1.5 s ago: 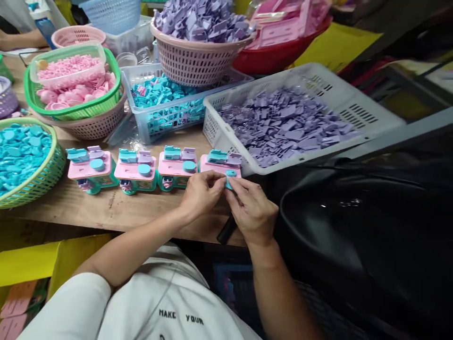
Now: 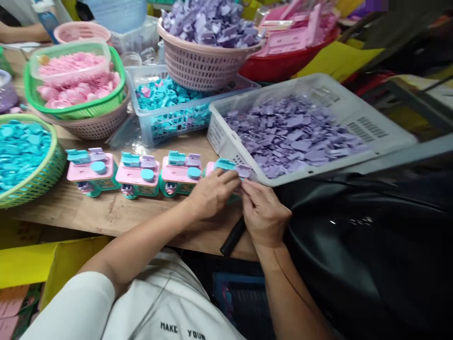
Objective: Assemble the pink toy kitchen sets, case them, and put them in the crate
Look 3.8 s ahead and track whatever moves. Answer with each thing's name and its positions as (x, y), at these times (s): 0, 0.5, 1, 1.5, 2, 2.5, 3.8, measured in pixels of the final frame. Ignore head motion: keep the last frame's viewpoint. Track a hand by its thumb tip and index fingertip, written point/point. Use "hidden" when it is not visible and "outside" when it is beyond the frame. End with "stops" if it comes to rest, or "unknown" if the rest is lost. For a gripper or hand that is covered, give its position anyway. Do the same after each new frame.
left hand: (233, 190)/(240, 185) (230, 195)/(228, 197) (3, 172)/(11, 165) (75, 114)/(83, 114) (65, 82)/(62, 95) (59, 88)/(56, 90) (45, 72)/(56, 74)
right hand: (246, 191)/(238, 182) (234, 187)/(231, 192) (5, 156)/(10, 159) (86, 110)/(93, 115) (69, 97)/(72, 106) (94, 109)/(92, 106) (55, 78)/(57, 80)

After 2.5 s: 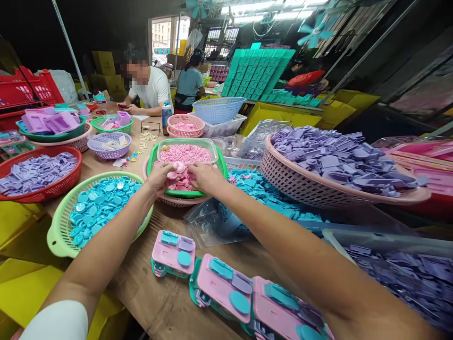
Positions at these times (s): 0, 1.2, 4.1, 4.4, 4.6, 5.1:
left hand: (181, 166)/(177, 166) (176, 153)/(183, 156) unknown
right hand: (192, 180)/(189, 175) (181, 159)/(182, 160) (197, 140)/(198, 141) (200, 137)/(201, 135) (216, 129)/(211, 131) unknown

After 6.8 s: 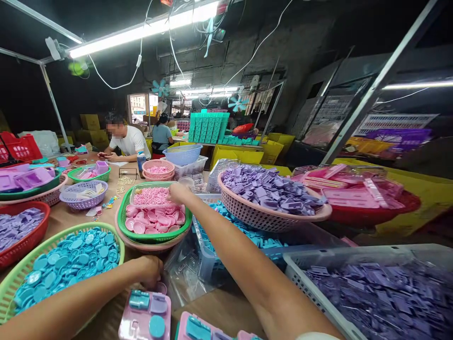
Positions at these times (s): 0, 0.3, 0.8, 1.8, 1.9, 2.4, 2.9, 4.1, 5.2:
pink round toy dish: (161, 288) (169, 275) outside outside outside outside outside outside (135, 308)
left hand: (162, 286)/(157, 284) (164, 272)/(159, 273) outside outside outside outside outside outside (142, 314)/(135, 317)
right hand: (168, 199)/(169, 195) (165, 192)/(169, 190) outside outside outside outside outside outside (148, 328)/(157, 321)

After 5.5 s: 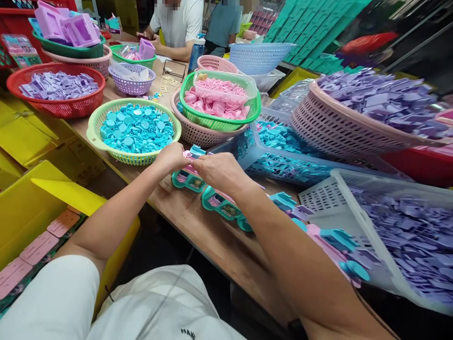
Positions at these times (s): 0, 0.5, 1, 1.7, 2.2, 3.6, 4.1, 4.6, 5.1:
pink round toy dish: (188, 155) hidden hidden (194, 164) (191, 158) (201, 155) stops
pink round toy dish: hidden hidden hidden hidden hidden (241, 225) (244, 229) (253, 239) (249, 233)
left hand: (189, 163)/(184, 160) (189, 161)/(181, 163) (194, 164)/(181, 166) (201, 152)/(188, 168) (198, 164)/(194, 168) (268, 238)/(256, 235) (270, 234)/(247, 227) (271, 237)/(256, 238) (245, 232)/(247, 238)
right hand: (196, 166)/(196, 169) (192, 167)/(191, 170) (200, 173)/(196, 172) (202, 169)/(204, 174) (197, 168)/(198, 171) (266, 231)/(259, 229) (274, 238)/(259, 242) (261, 239)/(253, 241) (262, 239)/(253, 244)

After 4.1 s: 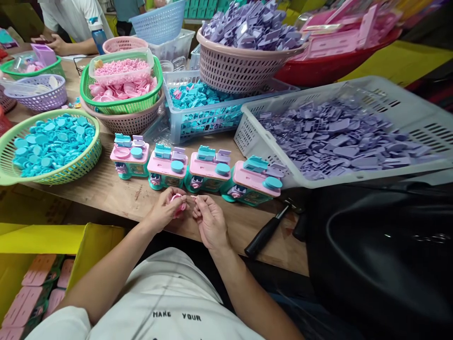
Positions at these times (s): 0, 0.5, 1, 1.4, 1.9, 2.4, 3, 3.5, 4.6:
pink round toy dish: (178, 200) (188, 204) (187, 200) (187, 201) (176, 199) (164, 195) (160, 167) (157, 163) (161, 163)
left hand: (192, 195)/(186, 196) (196, 197)/(195, 202) (187, 200)/(191, 204) (185, 201)/(189, 206) (187, 202)/(190, 205) (170, 190)/(167, 201) (144, 176)/(145, 171) (153, 176)/(162, 169) (200, 202)/(202, 204)
right hand: (197, 196)/(196, 204) (194, 202)/(192, 206) (194, 201)/(191, 208) (193, 202)/(193, 211) (191, 200)/(189, 209) (169, 202)/(166, 202) (159, 168)/(162, 169) (160, 171)/(169, 174) (211, 199)/(204, 193)

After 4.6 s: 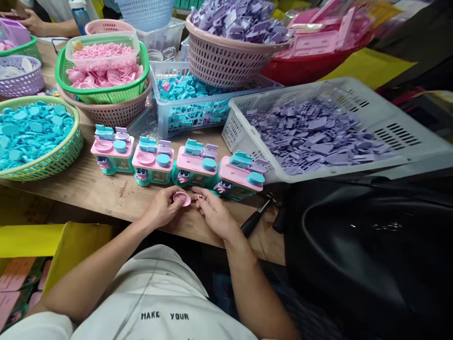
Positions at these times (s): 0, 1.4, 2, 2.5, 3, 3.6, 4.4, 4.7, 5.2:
pink round toy dish: (182, 198) (182, 201) (185, 203) (183, 202) (192, 170) (188, 163) (197, 161) (199, 162) (191, 159)
left hand: (185, 198)/(188, 200) (183, 204)/(188, 209) (183, 206)/(187, 208) (186, 202)/(183, 213) (186, 169)/(181, 181) (177, 168)/(182, 162) (183, 189)/(187, 167) (183, 191)/(190, 168) (176, 188)/(186, 185)
right hand: (197, 195)/(191, 190) (187, 205)/(183, 207) (186, 206)/(182, 211) (183, 213)/(182, 198) (198, 169)/(191, 171) (189, 164)/(189, 161) (189, 168)/(192, 164) (195, 169)/(192, 164) (192, 165)/(187, 161)

